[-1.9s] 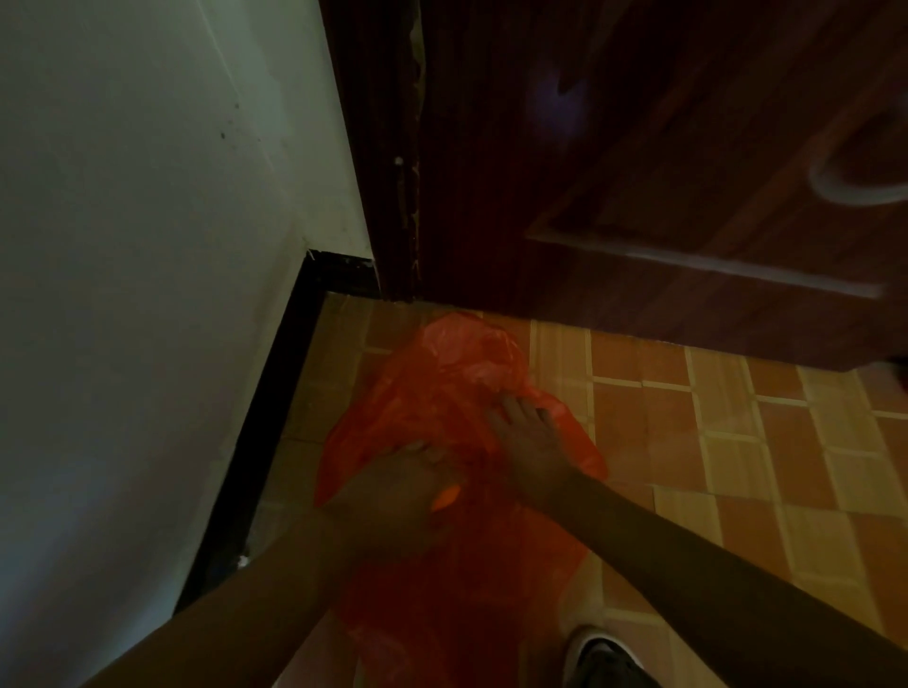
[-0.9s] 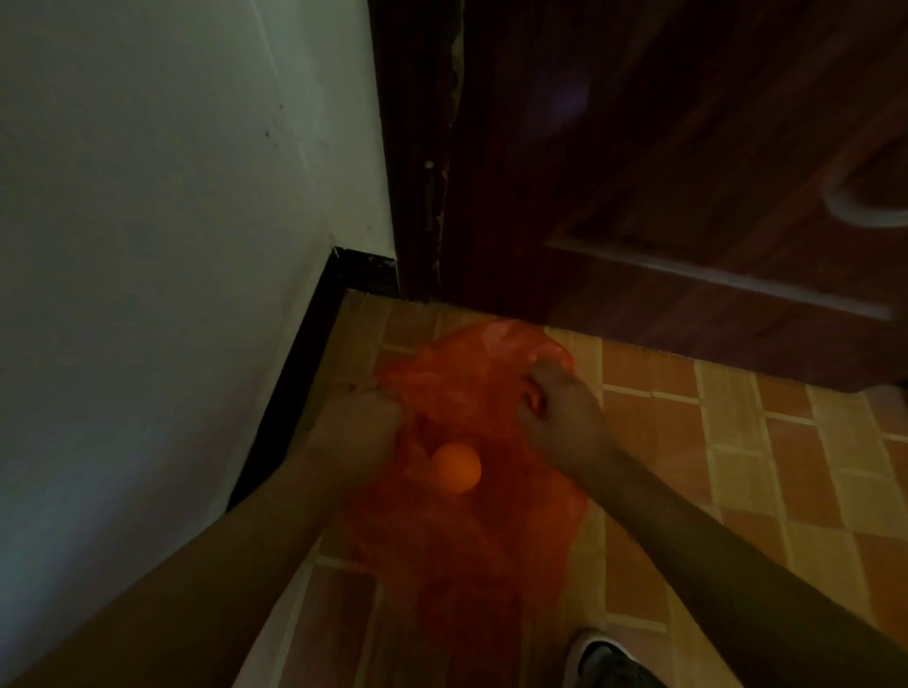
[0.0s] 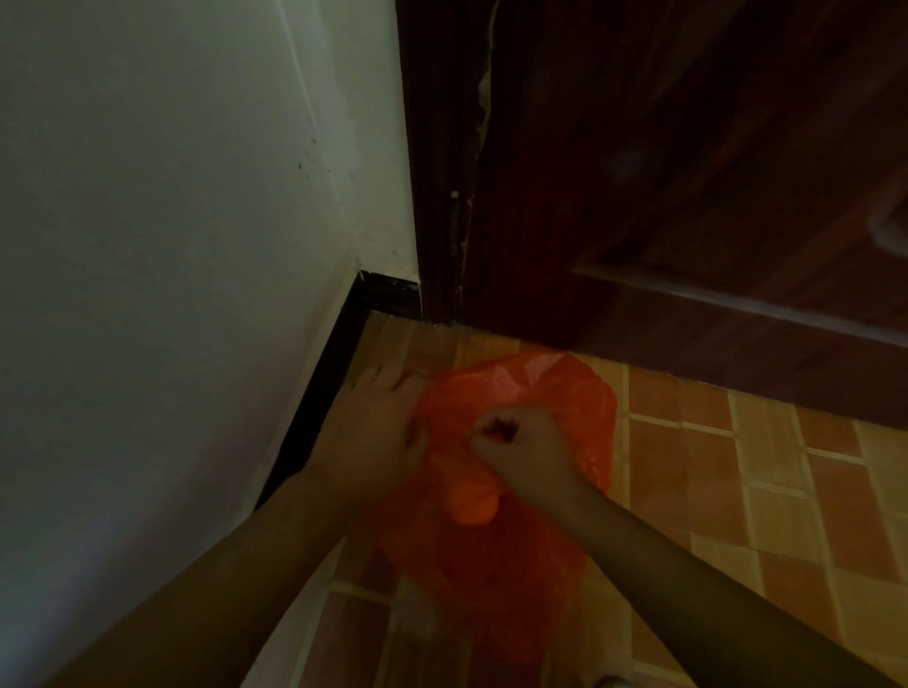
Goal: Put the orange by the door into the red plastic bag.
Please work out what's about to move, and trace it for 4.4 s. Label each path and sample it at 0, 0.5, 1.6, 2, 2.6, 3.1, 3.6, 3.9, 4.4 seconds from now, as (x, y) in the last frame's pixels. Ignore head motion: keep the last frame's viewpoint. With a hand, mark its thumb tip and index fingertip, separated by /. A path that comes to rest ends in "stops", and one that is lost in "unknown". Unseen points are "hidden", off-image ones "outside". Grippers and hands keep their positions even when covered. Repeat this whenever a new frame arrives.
red plastic bag: (494, 496) (511, 481) (515, 478) (527, 458) hidden hidden hidden hidden outside
orange: (472, 498) (472, 498) (472, 498) (472, 498) (667, 447) outside outside outside outside
left hand: (425, 421)/(432, 385) (464, 447)/(445, 396) (477, 457)/(455, 448) (461, 396)/(443, 421) unknown
right hand: (473, 439)/(469, 442) (477, 386)/(474, 394) (470, 394)/(466, 385) (487, 418)/(474, 391) unknown

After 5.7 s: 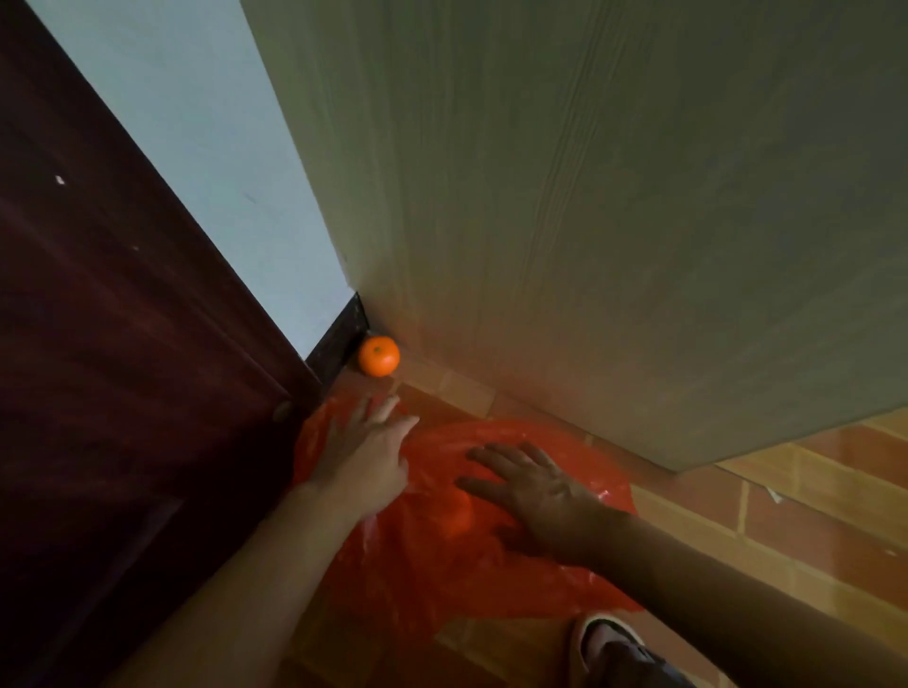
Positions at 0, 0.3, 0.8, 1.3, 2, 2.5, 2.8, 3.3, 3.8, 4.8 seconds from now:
red plastic bag: (454, 518) (469, 530) (460, 526) (458, 533) (477, 515) (477, 510) (461, 512) (463, 513) (464, 513) (477, 502)
left hand: (403, 452)/(422, 409) (444, 519)/(438, 431) (420, 513)/(417, 435) (424, 539)/(420, 442) (418, 533)/(439, 452) (435, 495)/(482, 458) (407, 489)/(411, 430) (451, 458)/(473, 390) (399, 461)/(413, 400) (419, 575)/(416, 468)
right hand: (497, 530)/(456, 469) (501, 493)/(480, 435) (486, 497)/(470, 426) (485, 533)/(467, 462) (541, 448)/(550, 409) (513, 619)/(478, 565) (550, 573)/(526, 523) (531, 546)/(511, 481) (552, 569)/(521, 523) (501, 453)/(499, 403)

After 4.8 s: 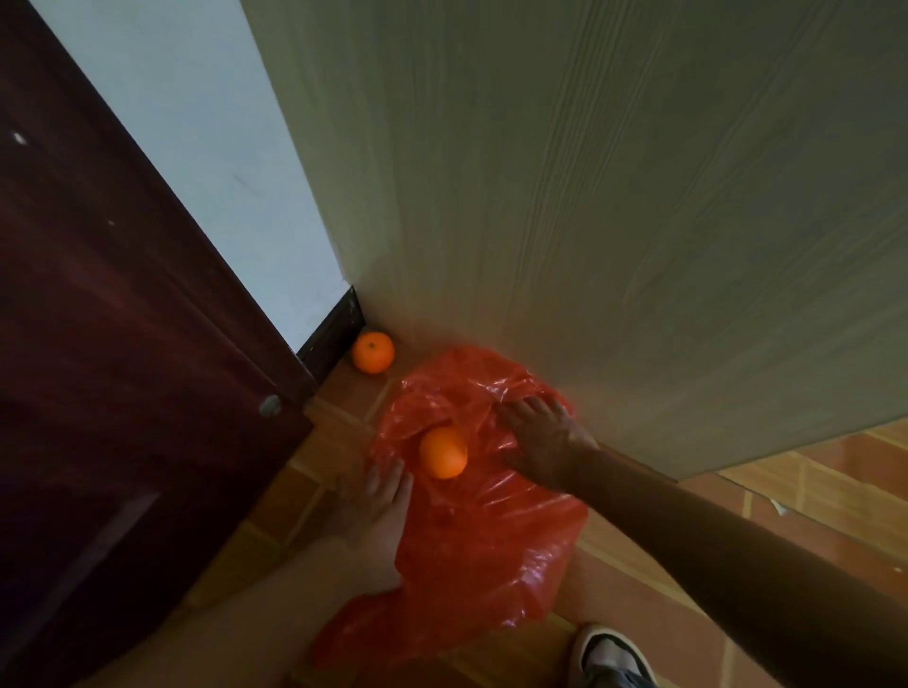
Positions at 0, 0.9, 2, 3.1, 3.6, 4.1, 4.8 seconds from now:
red plastic bag: (468, 504) (464, 503) (432, 534) (448, 520) (452, 519) (448, 518) (445, 513)
orange: (373, 352) (373, 352) (369, 352) (464, 487) (468, 496) stops
left hand: (406, 578)/(406, 467) (410, 512)/(402, 458) (358, 503)/(364, 451) (404, 492)/(410, 461) (419, 512)/(413, 488) (391, 576)/(389, 526) (367, 485)/(376, 473)
right hand: (494, 454)/(494, 402) (457, 615)/(434, 542) (391, 397)/(370, 349) (473, 527)/(452, 451) (497, 494)/(487, 444) (493, 488)/(477, 453) (449, 447)/(458, 444)

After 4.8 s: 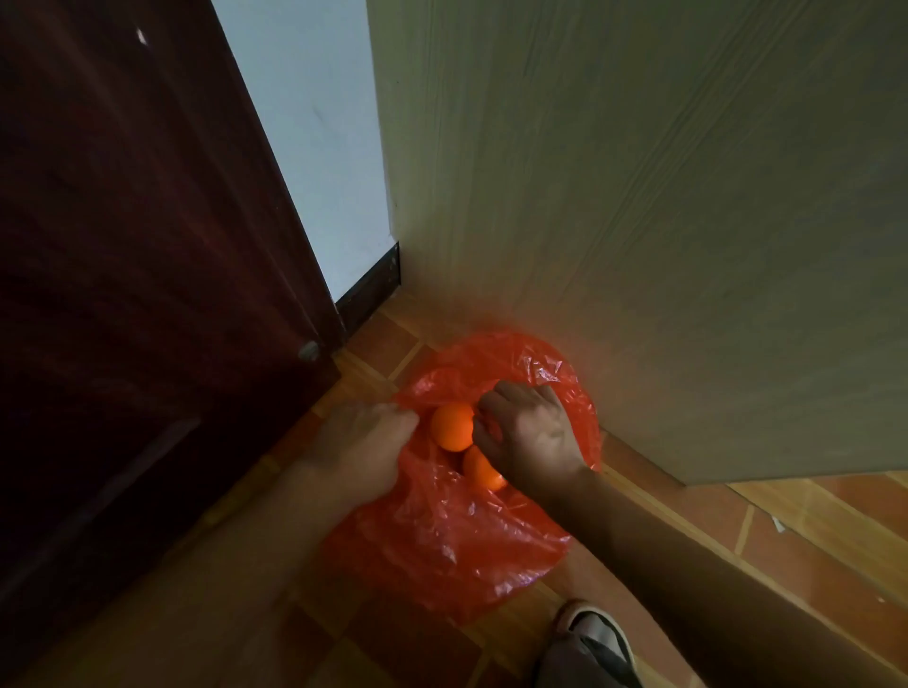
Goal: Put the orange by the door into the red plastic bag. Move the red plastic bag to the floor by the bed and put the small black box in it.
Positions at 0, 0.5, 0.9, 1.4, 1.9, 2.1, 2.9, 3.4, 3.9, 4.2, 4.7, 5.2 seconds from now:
red plastic bag: (468, 482) (543, 406) hidden hidden hidden hidden hidden hidden hidden hidden outside outside
orange: (454, 426) (527, 371) hidden hidden hidden hidden hidden hidden hidden outside outside outside
orange: (485, 468) (549, 455) hidden hidden hidden hidden hidden hidden hidden outside outside hidden
left hand: (396, 444)/(406, 433) (368, 598)/(378, 582) unknown
right hand: (480, 420)/(489, 418) (712, 428)/(717, 437) unknown

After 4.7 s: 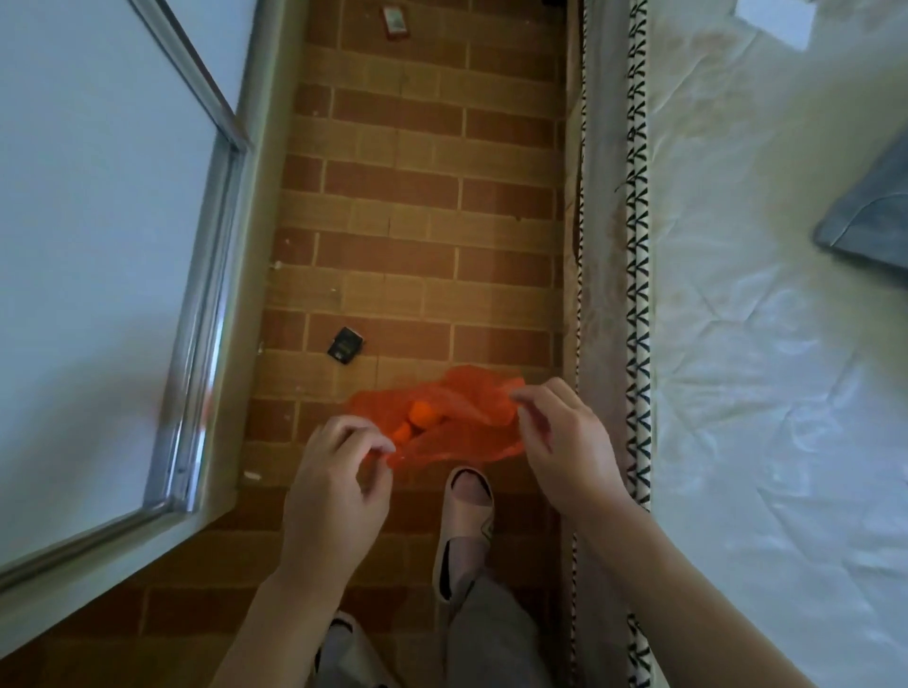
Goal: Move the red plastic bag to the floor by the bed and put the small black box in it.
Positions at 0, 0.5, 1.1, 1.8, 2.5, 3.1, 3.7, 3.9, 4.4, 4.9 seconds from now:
red plastic bag: (440, 418) (436, 438) (440, 426) (430, 404) (424, 371) (413, 386) (423, 403) stops
orange: (423, 413) (405, 407) hidden hidden hidden (414, 389) stops
left hand: (387, 468)/(391, 456) (419, 399)/(417, 401) (444, 418)/(428, 374) (408, 350)/(406, 349) (378, 329)/(385, 324) (387, 348)/(407, 331) (363, 374)/(377, 368) (363, 372)/(370, 362) (425, 426)/(410, 359) (367, 419)/(374, 372)
right hand: (524, 409)/(510, 394) (447, 390)/(454, 351) (449, 385)/(469, 331) (428, 374)/(446, 324) (522, 340)/(515, 328) (391, 407)/(398, 336) (456, 424)/(460, 374) (458, 421)/(463, 386) (427, 405)/(447, 335) (464, 403)/(489, 362)

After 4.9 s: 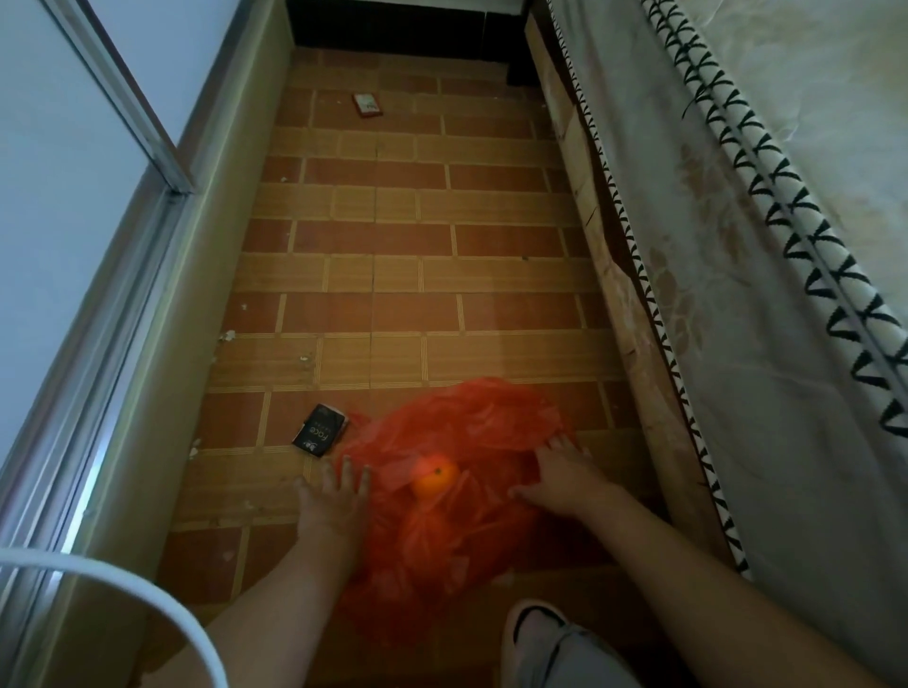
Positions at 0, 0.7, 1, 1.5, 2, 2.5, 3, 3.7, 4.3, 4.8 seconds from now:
red plastic bag: (447, 499) (447, 500) (435, 506) (446, 503) (445, 505) (430, 507) (434, 506) (458, 505) (456, 507) (450, 510)
small black box: (319, 430) (319, 430) (319, 430) (319, 430) (319, 430) (315, 436) (347, 409) (451, 514) stops
left hand: (355, 538)/(363, 458) (441, 546)/(454, 489) (386, 533)/(421, 476) (406, 522)/(403, 471) (377, 506)/(375, 476) (326, 534)/(326, 497) (342, 495)/(345, 456) (390, 492)/(387, 457) (373, 495)/(417, 459) (383, 487)/(387, 485)
right hand: (505, 490)/(528, 427) (436, 467)/(414, 404) (447, 441)/(439, 395) (486, 430)/(488, 387) (375, 416)/(368, 376) (335, 431)/(299, 411) (368, 419)/(350, 393) (470, 533)/(450, 486) (509, 428)/(524, 385) (461, 431)/(483, 402)

